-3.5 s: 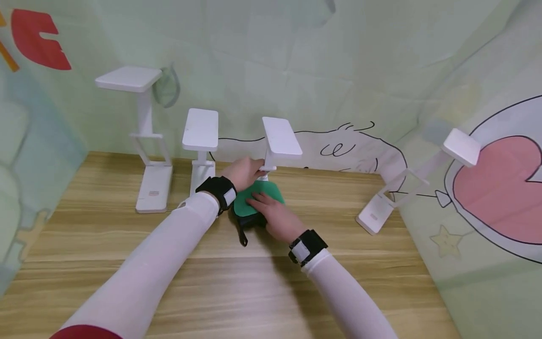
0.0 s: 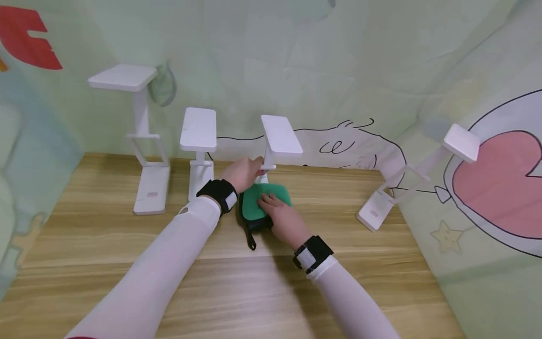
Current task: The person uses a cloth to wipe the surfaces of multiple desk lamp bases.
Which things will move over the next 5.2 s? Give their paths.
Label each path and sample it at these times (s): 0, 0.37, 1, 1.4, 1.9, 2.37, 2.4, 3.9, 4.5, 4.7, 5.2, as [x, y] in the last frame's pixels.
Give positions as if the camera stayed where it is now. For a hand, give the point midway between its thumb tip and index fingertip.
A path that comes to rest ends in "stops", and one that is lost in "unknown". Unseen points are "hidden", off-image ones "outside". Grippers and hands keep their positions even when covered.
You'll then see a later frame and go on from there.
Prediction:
green and black cloth: [260, 205] [253, 215] [251, 199] [262, 199] [260, 210] [254, 198] [254, 197] [261, 198] [252, 214] [244, 209] [254, 200]
right hand: [273, 209] [268, 220] [263, 197] [276, 201] [271, 213] [265, 196] [266, 196] [275, 200] [263, 218] [255, 210] [268, 199]

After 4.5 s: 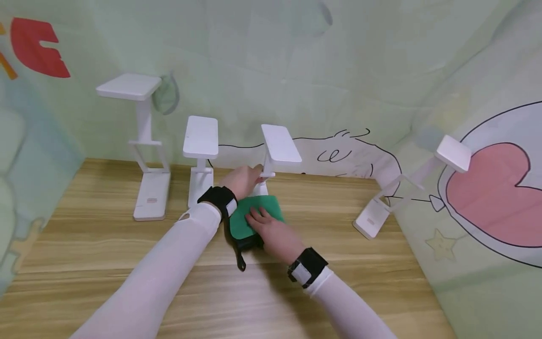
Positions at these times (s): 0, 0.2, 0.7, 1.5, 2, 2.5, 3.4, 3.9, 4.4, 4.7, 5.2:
green and black cloth: [251, 219] [243, 215] [253, 206] [252, 220] [257, 204] [266, 217] [253, 206] [259, 220] [246, 212] [256, 203] [260, 218]
right hand: [262, 223] [254, 216] [267, 205] [266, 224] [271, 205] [280, 222] [268, 205] [272, 224] [258, 211] [270, 204] [275, 222]

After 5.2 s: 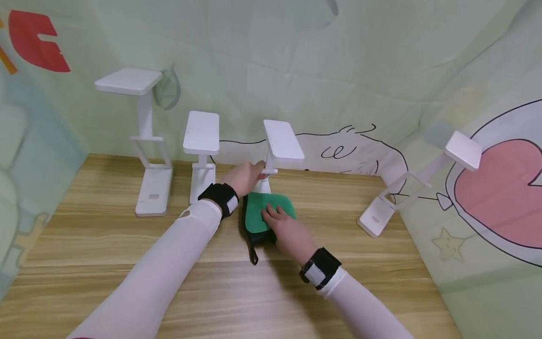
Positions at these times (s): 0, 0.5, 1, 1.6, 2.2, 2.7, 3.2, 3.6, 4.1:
green and black cloth: [263, 216] [250, 209] [264, 201] [254, 219] [261, 200] [261, 219] [252, 202] [262, 200] [248, 211]
right hand: [277, 219] [261, 211] [278, 204] [269, 223] [275, 203] [275, 223] [263, 203] [273, 203] [259, 212]

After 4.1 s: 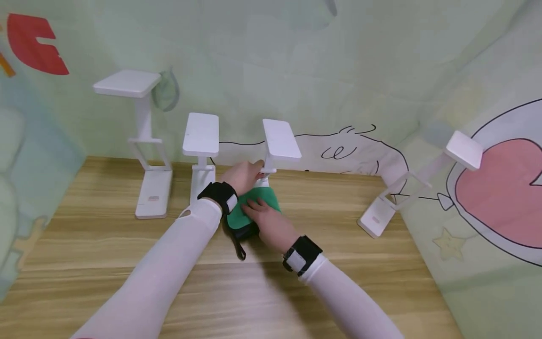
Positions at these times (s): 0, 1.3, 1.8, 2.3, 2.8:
green and black cloth: [248, 212] [250, 214] [256, 200] [260, 221] [261, 223]
right hand: [259, 213] [263, 216] [269, 201] [275, 225] [275, 227]

